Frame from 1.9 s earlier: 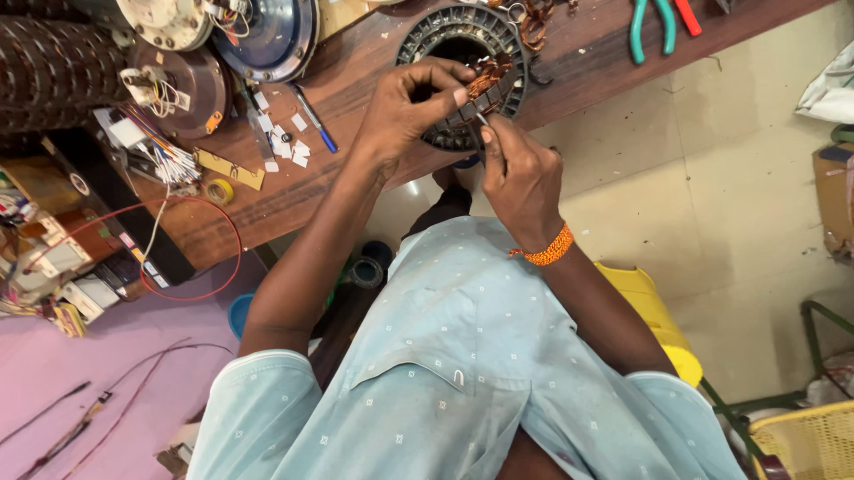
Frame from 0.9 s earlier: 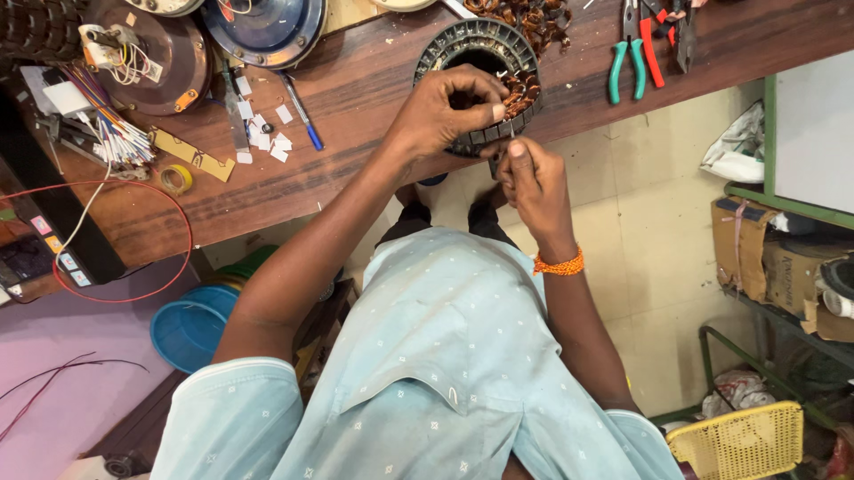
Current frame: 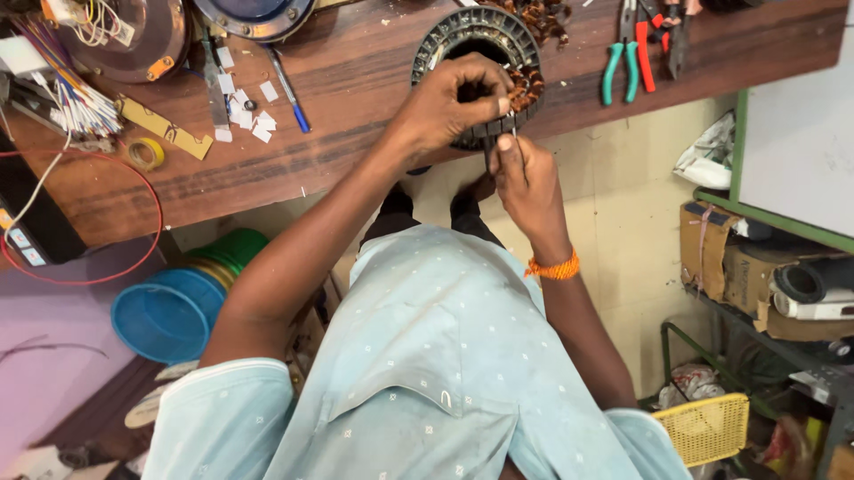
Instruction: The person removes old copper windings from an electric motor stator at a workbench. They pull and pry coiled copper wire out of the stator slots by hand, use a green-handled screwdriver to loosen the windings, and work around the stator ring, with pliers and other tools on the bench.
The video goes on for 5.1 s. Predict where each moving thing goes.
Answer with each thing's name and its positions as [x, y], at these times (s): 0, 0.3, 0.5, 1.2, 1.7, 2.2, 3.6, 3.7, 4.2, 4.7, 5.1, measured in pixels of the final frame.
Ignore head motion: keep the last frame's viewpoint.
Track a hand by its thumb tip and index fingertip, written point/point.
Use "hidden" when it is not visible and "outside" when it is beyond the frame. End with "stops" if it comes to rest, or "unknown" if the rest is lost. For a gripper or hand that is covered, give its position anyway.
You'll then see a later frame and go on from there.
green-handled screwdriver: [515, 135] [551, 166] [545, 102] [554, 63] stops
motor stator with copper windings and shaft: [499, 107] [493, 102] [493, 106] [480, 100] [481, 106] [474, 95] [482, 73] [482, 70] [478, 55] [489, 87] [488, 87]
left hand: [504, 107]/[496, 102] [504, 101]/[489, 98] [501, 140]/[490, 106] [459, 126]/[479, 88] [477, 132]/[477, 84] [461, 140]/[456, 61] [501, 113]/[499, 104] [502, 103]/[500, 97] [491, 77]/[491, 85] [498, 107]/[493, 46] [484, 117]/[507, 106]
right hand: [505, 140]/[499, 174] [543, 130]/[531, 133] [541, 71]/[555, 41] [550, 103]/[542, 98] [543, 117]/[534, 111] [511, 132]/[498, 120] [528, 85]/[535, 80] [514, 60]/[518, 53] [492, 13]/[495, 4] [529, 93]/[533, 83] [505, 108]/[508, 113]

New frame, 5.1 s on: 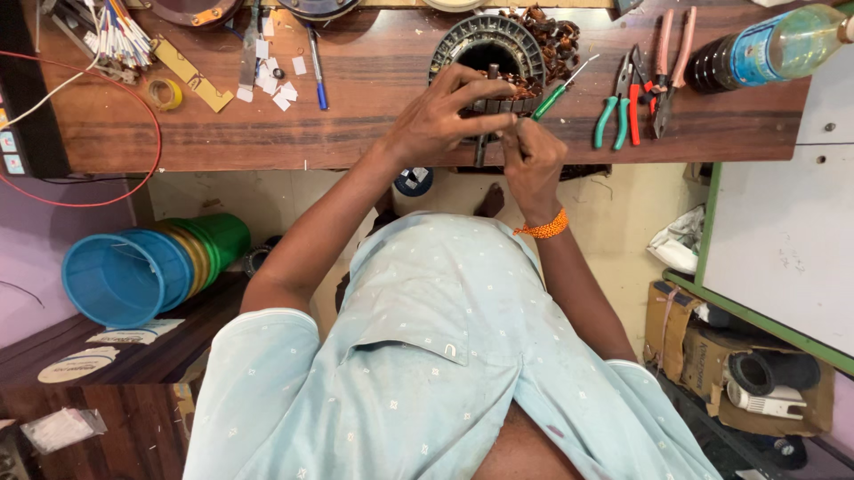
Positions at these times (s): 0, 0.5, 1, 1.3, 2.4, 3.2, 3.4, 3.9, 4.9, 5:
motor stator with copper windings and shaft: [494, 101] [497, 91] [499, 86] [500, 84] [494, 103] [491, 82] [491, 79] [501, 77] [490, 97] [493, 97]
left hand: [485, 129]/[508, 119] [491, 132]/[490, 127] [500, 116]/[492, 122] [500, 108]/[489, 119] [494, 122]/[507, 113] [506, 115]/[504, 113] [504, 110]/[504, 112] [507, 100]/[504, 108] [492, 140]/[506, 123] [496, 145]/[501, 132]
right hand: [505, 124]/[507, 129] [521, 146]/[525, 142] [522, 68]/[521, 67] [522, 57]/[524, 53] [506, 135]/[506, 131] [508, 78]/[515, 76] [511, 67]/[519, 66] [529, 43]/[535, 41] [496, 138]/[501, 137] [497, 151]/[501, 147]

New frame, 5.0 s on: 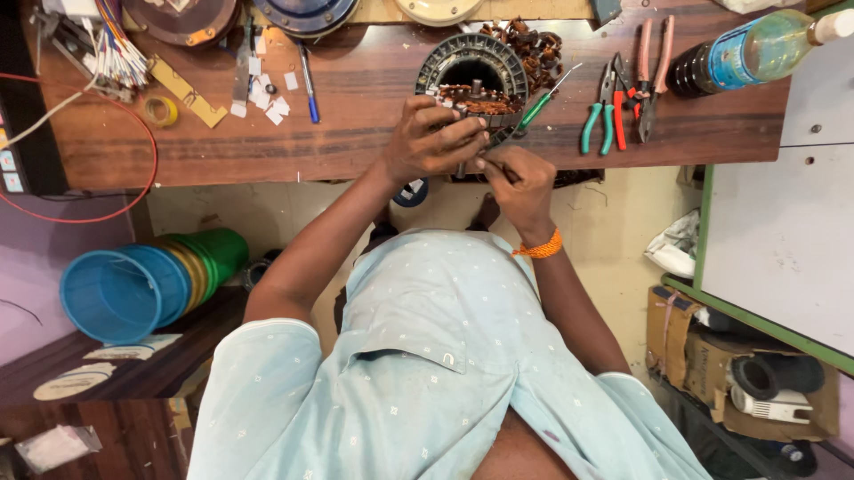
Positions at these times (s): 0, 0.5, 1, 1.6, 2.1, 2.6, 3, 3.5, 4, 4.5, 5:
left hand: [482, 153]/[486, 140] [473, 130]/[467, 132] [486, 124]/[475, 125] [474, 148]/[497, 129] [490, 139]/[500, 127] [493, 136]/[491, 128] [481, 127]/[474, 130] [487, 122]/[479, 123] [491, 132]/[498, 79] [490, 132]/[502, 98] [485, 130]/[500, 94]
right hand: [483, 158]/[487, 154] [489, 96]/[496, 91] [533, 93]/[538, 93] [499, 145]/[502, 142] [507, 143]/[510, 143] [502, 151]/[505, 146] [491, 108]/[501, 103] [517, 76]/[524, 74] [504, 136]/[516, 136] [504, 140]/[513, 144] [491, 137]/[498, 141]

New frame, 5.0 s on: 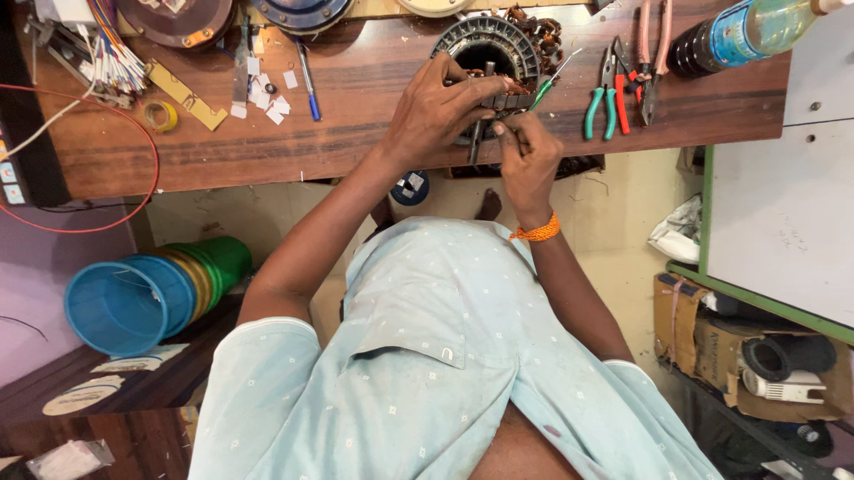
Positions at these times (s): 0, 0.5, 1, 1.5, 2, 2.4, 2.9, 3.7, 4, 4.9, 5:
motor stator with copper windings and shaft: [490, 95] [485, 99] [486, 90] [490, 87] [491, 101] [488, 93] [487, 84] [484, 69] [490, 66] [481, 84] [485, 84]
left hand: [493, 118]/[507, 79] [480, 144]/[493, 126] [484, 119]/[478, 120] [490, 111]/[482, 117] [492, 123]/[511, 79] [491, 112]/[497, 78] [495, 90]/[503, 58] [503, 79]/[512, 43] [501, 86]/[505, 45] [487, 137]/[487, 76] [482, 113]/[488, 69]
right hand: [498, 125]/[505, 129] [491, 144]/[495, 142] [500, 89]/[505, 83] [517, 67]/[520, 61] [534, 119]/[536, 111] [503, 121]/[505, 115] [507, 90]/[513, 91] [514, 84]/[517, 78] [512, 93]/[516, 85] [495, 128]/[490, 122] [496, 128]/[493, 124]

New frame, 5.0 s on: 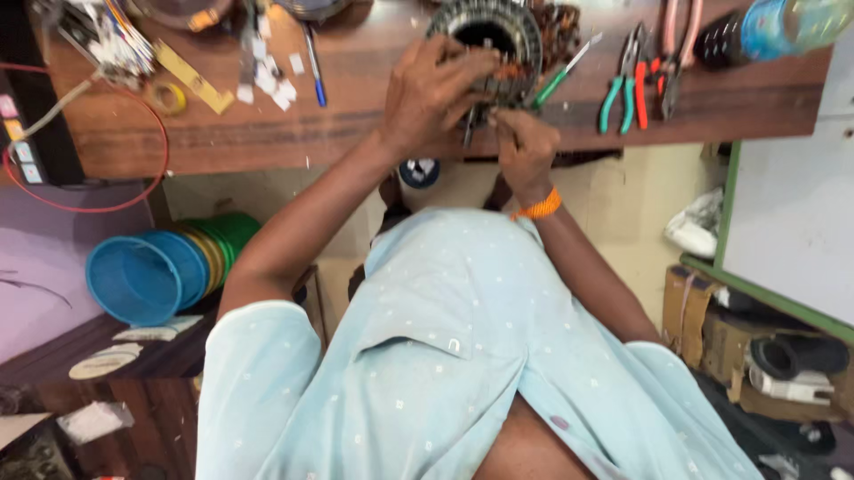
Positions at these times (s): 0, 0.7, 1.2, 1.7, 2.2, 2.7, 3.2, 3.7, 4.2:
motor stator with copper windings and shaft: [488, 79] [488, 83] [486, 73] [482, 62] [487, 61] [487, 77] [487, 77] [486, 69] [491, 63]
left hand: [485, 108]/[492, 64] [474, 103]/[493, 79] [483, 130]/[483, 121] [484, 96]/[480, 94] [488, 85]/[486, 85] [490, 98]/[491, 37] [483, 123]/[484, 108] [488, 114]/[486, 103] [485, 93]/[490, 87]
right hand: [502, 121]/[499, 117] [492, 121]/[492, 118] [507, 128]/[509, 120] [499, 56]/[505, 53] [517, 48]/[522, 48] [511, 93]/[518, 95] [498, 122]/[501, 120] [514, 110]/[516, 105] [506, 42]/[512, 40]

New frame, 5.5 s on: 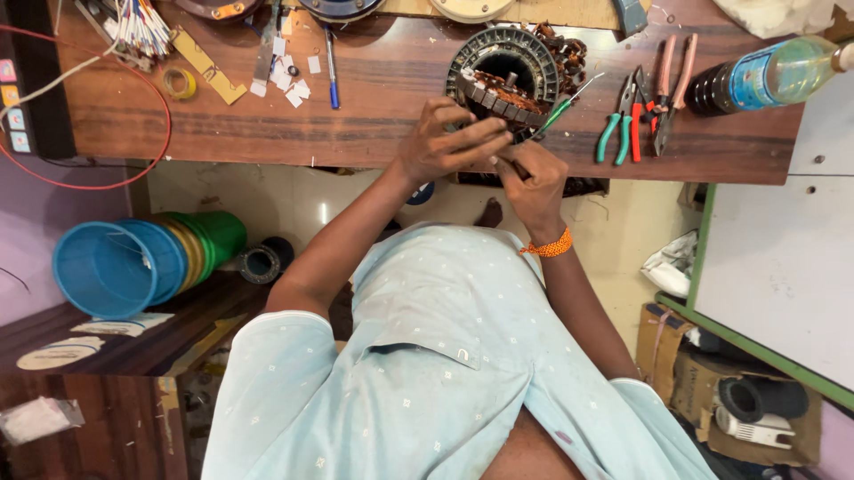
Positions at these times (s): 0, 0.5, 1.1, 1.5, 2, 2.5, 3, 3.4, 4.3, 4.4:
left hand: [496, 158]/[504, 138] [497, 125]/[492, 124] [504, 112]/[500, 117] [501, 118]/[496, 124] [489, 145]/[505, 127] [500, 126]/[491, 126] [503, 115]/[497, 121] [500, 122]/[494, 130] [499, 133]/[494, 130] [497, 126]/[490, 127]
right hand: [496, 154]/[500, 151] [506, 99]/[518, 101] [532, 86]/[539, 86] [529, 122]/[534, 122] [503, 142]/[510, 141] [525, 119]/[530, 113] [536, 95]/[538, 93] [536, 133]/[536, 132] [519, 136]/[525, 131] [514, 112]/[522, 109]

